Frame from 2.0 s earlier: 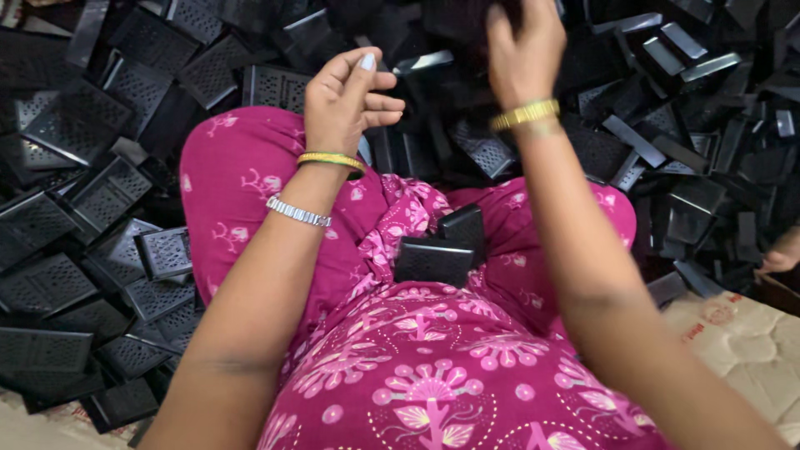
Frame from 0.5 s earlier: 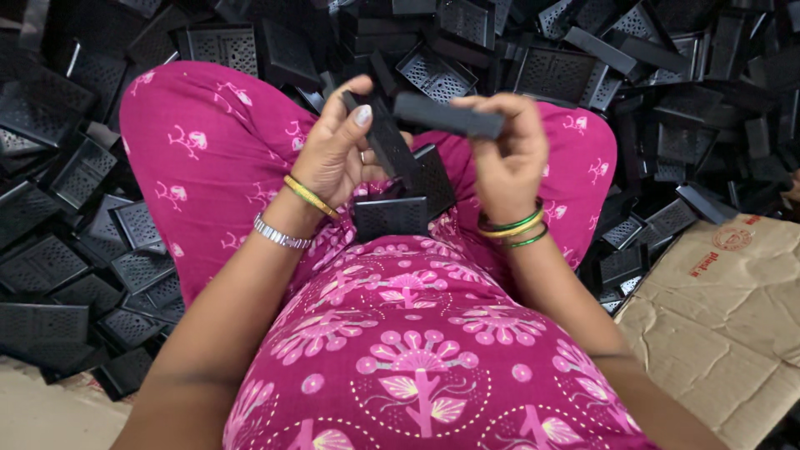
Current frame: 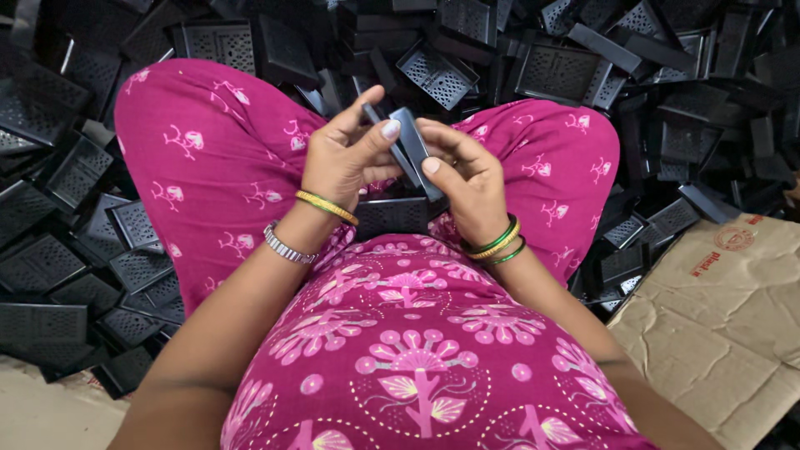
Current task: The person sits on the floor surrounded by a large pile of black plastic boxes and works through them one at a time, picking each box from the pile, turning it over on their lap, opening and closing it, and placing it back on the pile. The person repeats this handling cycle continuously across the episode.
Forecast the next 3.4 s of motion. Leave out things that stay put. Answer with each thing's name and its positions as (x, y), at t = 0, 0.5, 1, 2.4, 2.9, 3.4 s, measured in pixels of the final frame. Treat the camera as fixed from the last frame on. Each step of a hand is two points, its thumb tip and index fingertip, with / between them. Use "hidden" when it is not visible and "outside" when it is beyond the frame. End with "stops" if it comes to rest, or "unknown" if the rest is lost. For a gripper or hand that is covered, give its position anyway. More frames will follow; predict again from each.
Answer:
black plastic box: (392, 217) (392, 217) (392, 217) (515, 196) (467, 218) hidden
black plastic box: hidden hidden hidden (469, 194) (463, 178) hidden
black plastic box half: (391, 148) (400, 139) (402, 127) (403, 198) (458, 248) hidden
black plastic box lid: (416, 153) (422, 148) (417, 137) (409, 197) (460, 248) hidden
left hand: (389, 128)/(380, 93) (408, 140)/(397, 98) (408, 141)/(404, 102) (428, 204)/(405, 166) (410, 188)/(447, 159) (438, 216)/(451, 203)
right hand: (430, 161)/(425, 127) (438, 156)/(426, 124) (431, 165)/(425, 124) (509, 191)/(490, 167) (461, 264)/(506, 157) (717, 252)/outside

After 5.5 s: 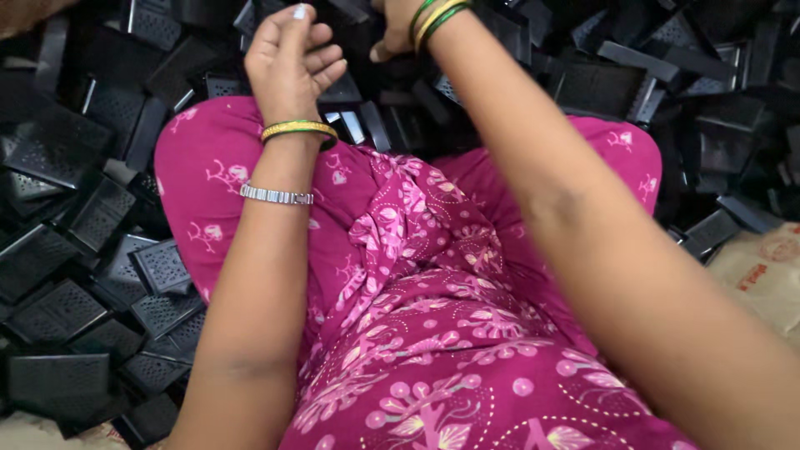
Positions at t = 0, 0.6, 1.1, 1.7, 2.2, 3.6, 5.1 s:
black perforated box half: hidden (505, 8) (366, 56) hidden hidden hidden hidden
black plastic box lid: hidden hidden hidden hidden outside outside (501, 97)
black plastic box half: hidden hidden hidden hidden hidden outside (449, 148)
left hand: (298, 12)/(307, 11) (347, 32)/(357, 30) (316, 20)/(321, 44) (283, 32)/(280, 28) (370, 53)/(367, 51) (453, 62)/(434, 5) (438, 125)/(434, 103)
right hand: (370, 57)/(375, 17) (513, 16)/outside (355, 123)/(370, 35) (473, 20)/outside (551, 47)/outside (536, 7)/outside (496, 128)/(491, 93)

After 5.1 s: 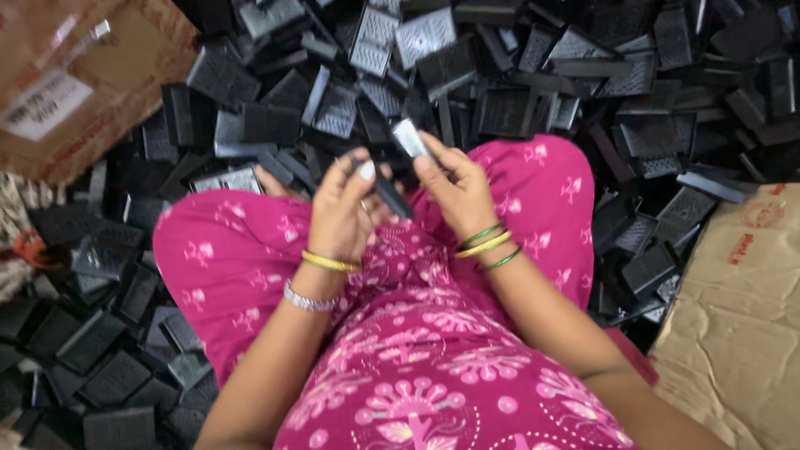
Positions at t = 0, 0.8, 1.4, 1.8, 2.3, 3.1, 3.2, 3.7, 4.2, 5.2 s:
black plastic box lid: (411, 141) (389, 218) (396, 257) (399, 274) (385, 273) stops
black plastic box half: (386, 190) (376, 220) (389, 259) hidden hidden hidden hidden hidden hidden hidden
black plastic box half: hidden hidden hidden hidden (318, 148) (313, 172) (316, 175) (347, 189) (343, 205) (347, 209)
black perforated box lid: hidden hidden hidden hidden hidden (349, 98) (342, 162) (372, 198) (377, 207) (373, 213)
left hand: (368, 175)/(368, 156) (374, 222)/(362, 184) (385, 255)/(386, 233) (384, 274)/(381, 248) (322, 173)/(318, 159) (289, 163)/(294, 138) (300, 172)/(298, 140) (365, 211)/(331, 158) (368, 231)/(328, 176) (370, 232)/(332, 182)
right hand: (414, 166)/(410, 138) (387, 254)/(386, 201) (397, 262)/(383, 243) (374, 161)/(372, 154) (351, 138)/(352, 130) (364, 134)/(368, 105) (368, 158)/(362, 129) (387, 225)/(378, 177) (393, 237)/(379, 197) (393, 236)/(380, 198)

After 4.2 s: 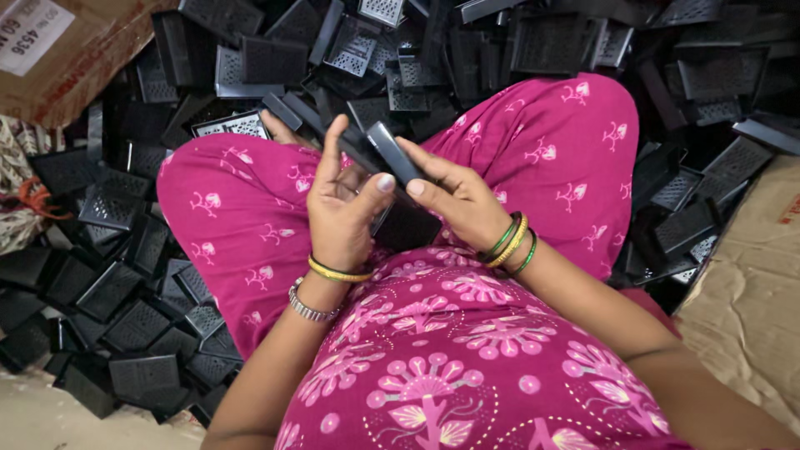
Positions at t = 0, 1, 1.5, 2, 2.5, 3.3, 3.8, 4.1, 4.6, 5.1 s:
black plastic box half: (359, 153) (363, 157) (373, 188) hidden hidden hidden hidden hidden hidden hidden
black perforated box lid: (395, 155) (392, 162) (392, 189) (391, 248) (402, 243) stops
black plastic box lid: hidden hidden hidden hidden hidden (417, 23) outside outside outside (401, 60)
black plastic box half: hidden hidden hidden hidden hidden hidden outside outside outside (381, 53)
left hand: (386, 182)/(341, 120) (388, 183)/(346, 127) (370, 192)/(354, 154) (379, 221)/(380, 215) (265, 122)/(251, 115) (338, 94)/(326, 39) (420, 107)/(444, 92) (222, 31)/(178, 17) (312, 43)/(289, 34) (403, 94)/(378, 87)
right hand: (414, 188)/(398, 144) (414, 187)/(399, 145) (404, 232)/(391, 173) (414, 259)/(393, 245) (388, 149)/(353, 91) (419, 65)/outside (507, 1)/outside outside (452, 11)/outside (402, 106)/(396, 31)

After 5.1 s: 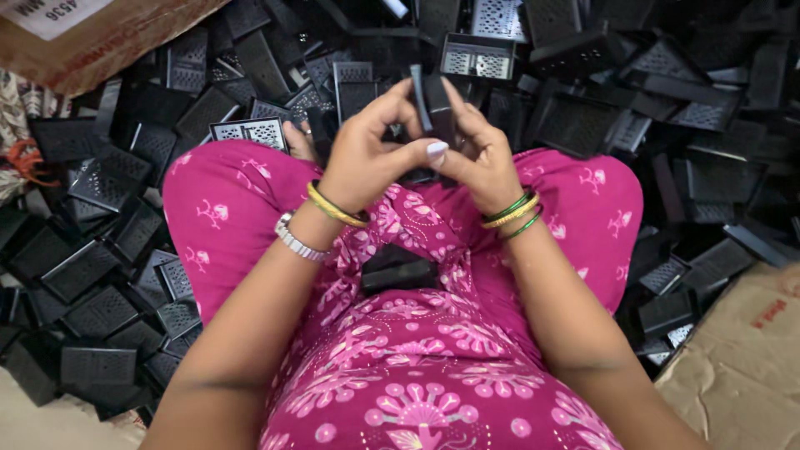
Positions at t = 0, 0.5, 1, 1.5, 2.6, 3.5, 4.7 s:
black plastic box lid: (439, 110) (430, 175) (433, 212) (411, 277) (433, 272) (433, 272) hidden
black plastic box half: (421, 100) (414, 164) (422, 214) hidden hidden hidden hidden
black perforated box lid: hidden hidden hidden hidden (456, 106) (455, 103) (433, 256)
left hand: (435, 143)/(412, 132) (416, 169)/(409, 116) (409, 202)/(416, 169) (339, 165)/(336, 155) (287, 59)/(237, 52) (301, 79)/(295, 72) (398, 226)/(426, 199)
right hand: (431, 153)/(438, 81) (432, 193)/(428, 141) (432, 245)/(417, 202) (419, 292)/(391, 255) (460, 123)/(479, 75) (462, 113)/(464, 62) (432, 301)/(439, 247)

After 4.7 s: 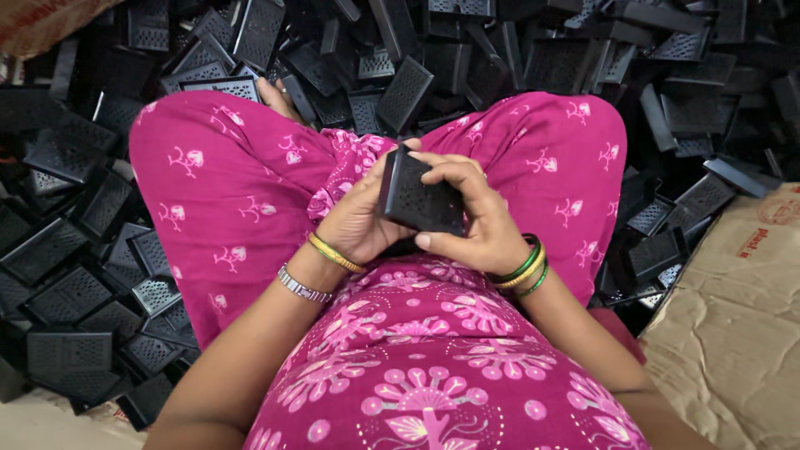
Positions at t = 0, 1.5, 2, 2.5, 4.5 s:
black plastic box lid: (377, 208) (377, 208) (376, 166) (375, 117) hidden
black perforated box lid: (402, 247) (402, 247) (411, 233) (380, 163) hidden
black perforated box lid: (422, 194) (395, 135) (397, 100) (441, 185) hidden
left hand: (384, 166)/(411, 142) (381, 158)/(363, 125) (403, 251)/(388, 199) (371, 173)/(361, 141) (433, 196)/(419, 169)

